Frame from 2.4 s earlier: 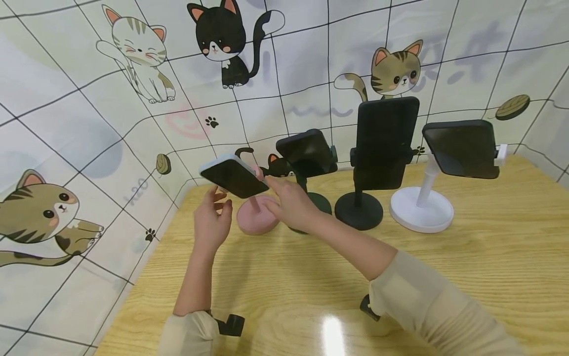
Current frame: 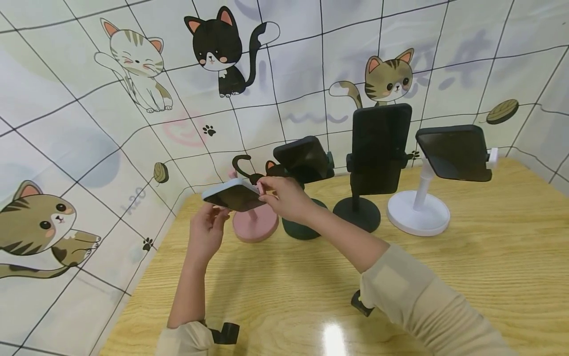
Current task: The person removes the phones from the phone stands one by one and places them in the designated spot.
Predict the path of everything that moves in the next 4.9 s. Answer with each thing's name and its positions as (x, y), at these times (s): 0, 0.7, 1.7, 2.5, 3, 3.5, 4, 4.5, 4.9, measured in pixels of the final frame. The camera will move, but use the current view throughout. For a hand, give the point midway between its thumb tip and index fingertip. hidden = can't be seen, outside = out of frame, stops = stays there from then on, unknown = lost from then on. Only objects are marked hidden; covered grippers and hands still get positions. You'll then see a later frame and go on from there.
phone in light blue case: (233, 195) (237, 201) (247, 208) (280, 215) (315, 218) (340, 232) (359, 242) (367, 251) (362, 253)
pink phone stand: (251, 213) (252, 214) (260, 230) (290, 242) (317, 247) (336, 258) (351, 267) (356, 272) (354, 274)
left hand: (230, 206) (233, 211) (243, 224) (276, 231) (304, 235) (326, 251) (342, 260) (350, 267) (347, 267)
right hand: (264, 197) (265, 200) (277, 206) (315, 214) (352, 220) (380, 235) (399, 244) (406, 253) (402, 254)

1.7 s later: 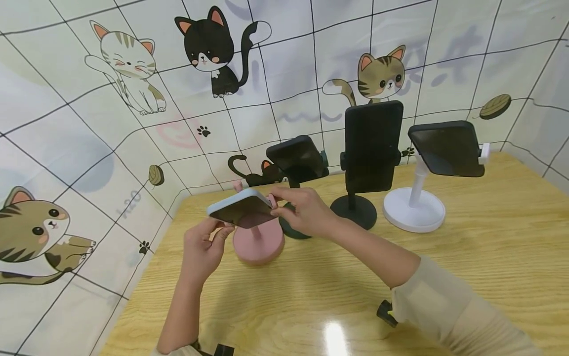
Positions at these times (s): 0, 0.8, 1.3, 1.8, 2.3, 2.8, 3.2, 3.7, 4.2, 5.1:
phone in light blue case: (242, 209) (274, 215) (308, 217) (333, 230) (352, 239) (361, 248) (355, 250) stops
pink phone stand: (255, 230) (285, 241) (312, 245) (331, 256) (347, 265) (352, 270) stops
left hand: (237, 224) (269, 231) (297, 234) (319, 250) (335, 258) (343, 265) stops
right hand: (271, 205) (308, 213) (344, 218) (372, 233) (391, 241) (398, 250) stops

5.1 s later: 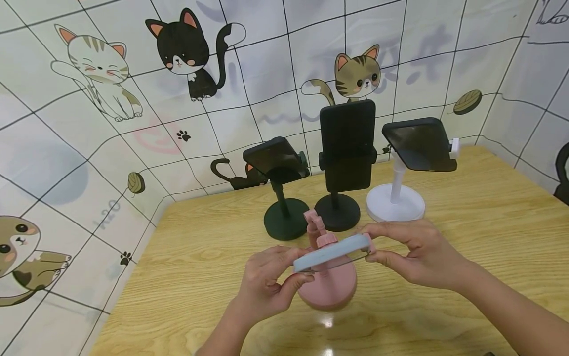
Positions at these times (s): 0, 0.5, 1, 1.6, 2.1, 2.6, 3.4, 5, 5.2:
phone in light blue case: (333, 253) (334, 253) (334, 254) (330, 252) (330, 253) (322, 252) (316, 258) hidden hidden
pink phone stand: (325, 272) (326, 272) (326, 273) (324, 273) (321, 276) (313, 275) (311, 274) (306, 269) (307, 268)

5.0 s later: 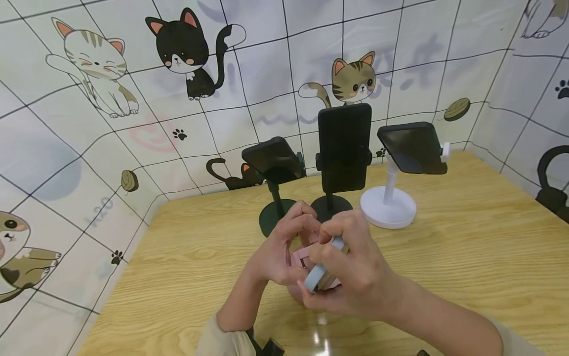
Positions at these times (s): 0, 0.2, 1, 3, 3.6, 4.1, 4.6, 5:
phone in light blue case: hidden hidden (324, 280) (384, 270) (405, 278) (415, 280) (417, 281) (397, 281)
pink phone stand: (304, 265) (304, 265) (305, 264) (321, 266) (319, 266) (307, 265) (274, 254) (231, 237)
left hand: (323, 253) (322, 252) (325, 250) (330, 249) (327, 249) (313, 246) (272, 234) (226, 212)

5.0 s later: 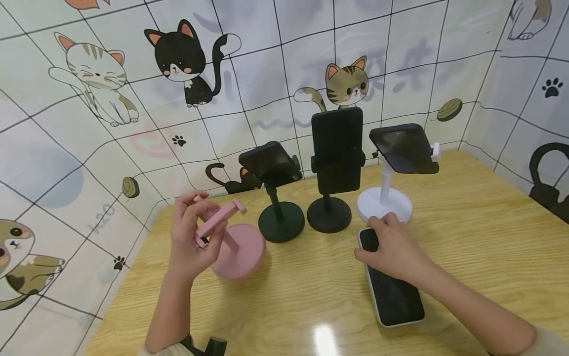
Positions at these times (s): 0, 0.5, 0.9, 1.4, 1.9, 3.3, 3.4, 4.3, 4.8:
phone in light blue case: (391, 278) (386, 282) (383, 282) stops
pink phone stand: (229, 238) (209, 224) (216, 219) (221, 218) (221, 217) (219, 217) (219, 217) (221, 216) (216, 207)
left hand: (223, 215) (202, 190) (212, 186) (222, 187) (222, 186) (221, 188) (222, 188) (219, 186) (233, 166)
right hand: (367, 241) (363, 247) (360, 249) (359, 250) (359, 250) (360, 254) (360, 254) (353, 248) (309, 207)

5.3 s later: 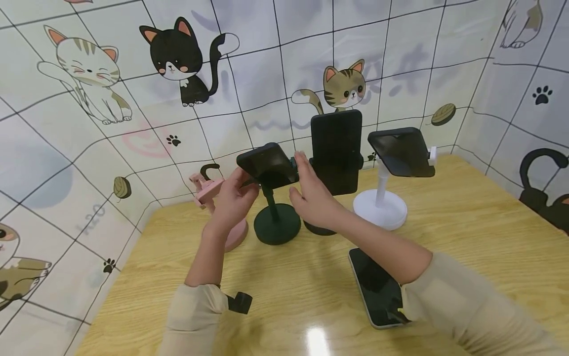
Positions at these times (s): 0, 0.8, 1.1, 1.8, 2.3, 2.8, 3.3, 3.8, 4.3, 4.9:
phone in dark case: (268, 166) (266, 173) (267, 178) (270, 189) (271, 193) (276, 201) (298, 224) (316, 235) (323, 238) (324, 240)
dark green phone stand: (272, 206) (272, 207) (272, 208) (273, 212) (273, 215) (280, 228) (295, 251) (306, 268) (307, 272) (307, 274)
left hand: (262, 174) (265, 182) (267, 187) (269, 196) (271, 201) (276, 209) (291, 229) (304, 241) (309, 246) (309, 248)
right hand: (295, 170) (291, 174) (293, 177) (296, 187) (299, 190) (307, 195) (326, 213) (342, 227) (347, 232) (345, 233)

